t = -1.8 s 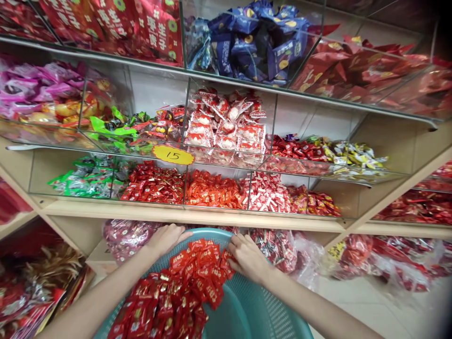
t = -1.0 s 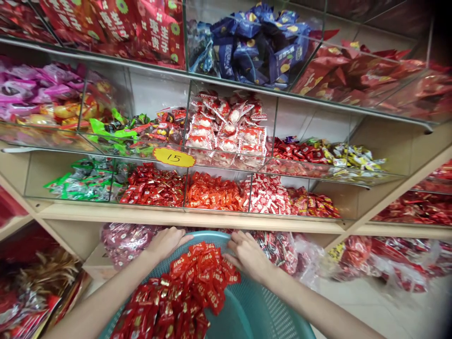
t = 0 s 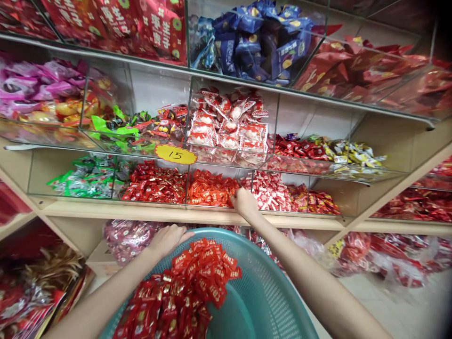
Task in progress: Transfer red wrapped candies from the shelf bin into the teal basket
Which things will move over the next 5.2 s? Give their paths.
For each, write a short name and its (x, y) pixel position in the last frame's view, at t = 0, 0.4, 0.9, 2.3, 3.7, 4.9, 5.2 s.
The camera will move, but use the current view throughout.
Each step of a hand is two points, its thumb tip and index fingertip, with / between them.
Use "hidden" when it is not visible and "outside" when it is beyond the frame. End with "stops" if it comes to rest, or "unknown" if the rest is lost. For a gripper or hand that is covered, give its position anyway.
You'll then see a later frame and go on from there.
red wrapped candy: (232, 196) (227, 234) (229, 271) (235, 295) stops
red wrapped candy: hidden hidden hidden (232, 200) (215, 214) (232, 243) (233, 248)
right hand: (235, 196)/(235, 198) (239, 239)/(239, 247) (239, 275)/(237, 278) (235, 203)/(233, 201) (216, 222)/(216, 210) (234, 234)/(231, 233) (232, 256)/(229, 244)

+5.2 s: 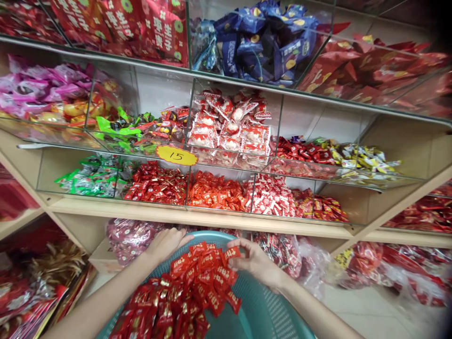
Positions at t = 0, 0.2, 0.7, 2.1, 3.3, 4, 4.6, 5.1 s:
red wrapped candy: hidden hidden hidden hidden (237, 190) (225, 252) hidden hidden
right hand: (231, 262)/(228, 248) (236, 263)/(228, 252) (235, 262)/(228, 249) (234, 268)/(231, 259) (243, 194)/(239, 191) (230, 256)/(225, 251) (224, 230)/(223, 229) (225, 197)/(214, 190)

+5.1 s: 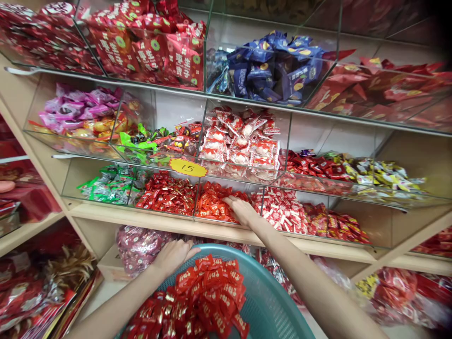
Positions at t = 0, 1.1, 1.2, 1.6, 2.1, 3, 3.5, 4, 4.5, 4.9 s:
red wrapped candy: hidden (225, 240) (224, 242) (224, 248) (222, 260) hidden hidden hidden hidden hidden
red wrapped candy: hidden hidden hidden hidden hidden hidden (230, 204) (219, 224) (211, 231) (210, 233)
left hand: (197, 249)/(188, 250) (197, 250)/(189, 254) (197, 250)/(189, 254) (196, 252)/(189, 255) (196, 252)/(189, 254) (196, 251)/(188, 254) (196, 251)/(188, 254) (197, 250)/(189, 252) (208, 243)/(208, 247) (205, 242)/(203, 250)
right hand: (233, 209)/(223, 201) (226, 240)/(223, 231) (225, 242)/(221, 235) (221, 253)/(219, 244) (221, 266)/(219, 257) (227, 212)/(225, 207) (229, 203)/(228, 205) (229, 220)/(230, 222) (221, 232)/(221, 234) (219, 235)/(219, 237)

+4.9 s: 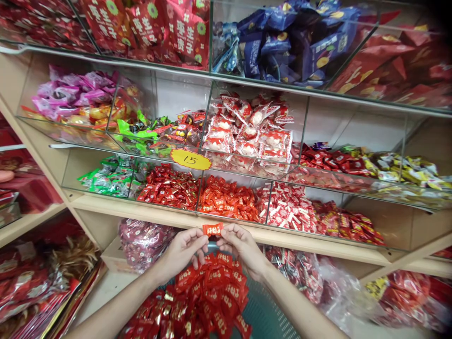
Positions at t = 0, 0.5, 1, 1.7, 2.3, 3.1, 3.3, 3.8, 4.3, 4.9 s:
red wrapped candy: (213, 229) (214, 232) (210, 240) (211, 245) hidden hidden hidden hidden hidden hidden
left hand: (208, 238)/(206, 246) (209, 241)/(205, 252) (208, 247)/(205, 257) (197, 232)/(192, 246) (192, 231)/(190, 248) (196, 243)/(180, 252) (207, 242)/(192, 251) (217, 240)/(204, 254) stops
right hand: (223, 231)/(222, 233) (225, 232)/(225, 235) (212, 260)/(209, 234) (214, 255)/(209, 244) (189, 272)/(188, 269) (185, 273)/(186, 259) (212, 225)/(210, 224) (236, 207)/(232, 208) (235, 209)/(231, 208) (238, 211)/(233, 205)

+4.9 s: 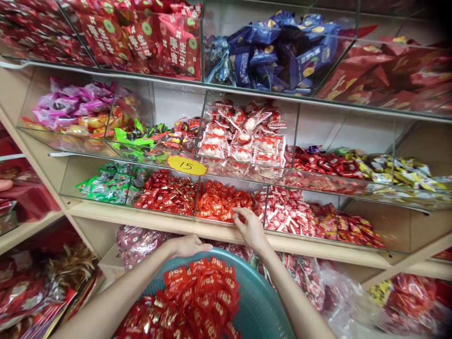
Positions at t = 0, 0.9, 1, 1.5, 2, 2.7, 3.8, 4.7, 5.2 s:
red wrapped candy: (234, 213) (200, 266) (196, 276) hidden hidden hidden hidden hidden hidden
red wrapped candy: hidden hidden hidden hidden hidden (218, 204) (213, 250) (218, 247) (218, 246)
left hand: (215, 248)/(202, 262) (214, 253)/(201, 260) (214, 250)/(196, 258) (214, 249)/(196, 257) (214, 251)/(203, 260) (215, 249)/(198, 258) (211, 250)/(204, 256) (215, 246)/(213, 248) (215, 246)/(210, 248)
right hand: (235, 216)/(230, 210) (202, 262)/(200, 266) (201, 282)/(196, 292) (183, 307)/(188, 313) (204, 248)/(198, 248) (224, 208)/(214, 205) (215, 247)/(215, 250) (224, 242)/(217, 247) (225, 241)/(218, 247)

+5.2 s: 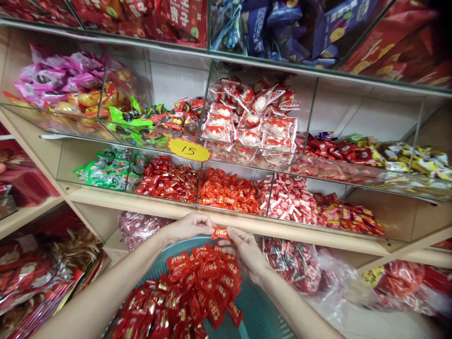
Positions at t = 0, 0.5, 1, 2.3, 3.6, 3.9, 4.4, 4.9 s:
red wrapped candy: hidden hidden hidden hidden (224, 205) (219, 217) (217, 226) (217, 227)
left hand: (218, 232)/(212, 234) (217, 234)/(213, 237) (216, 220)/(217, 230) (217, 237)/(220, 238) (218, 229)/(221, 231) (217, 222)/(220, 227) (219, 230)/(218, 235) (217, 226)/(211, 226)
right hand: (228, 227)/(221, 233) (218, 248)/(212, 228) (222, 246)/(218, 237) (197, 275)/(200, 270) (230, 204)/(229, 205) (224, 217)/(223, 219) (223, 222)/(217, 225) (223, 225)/(222, 225)

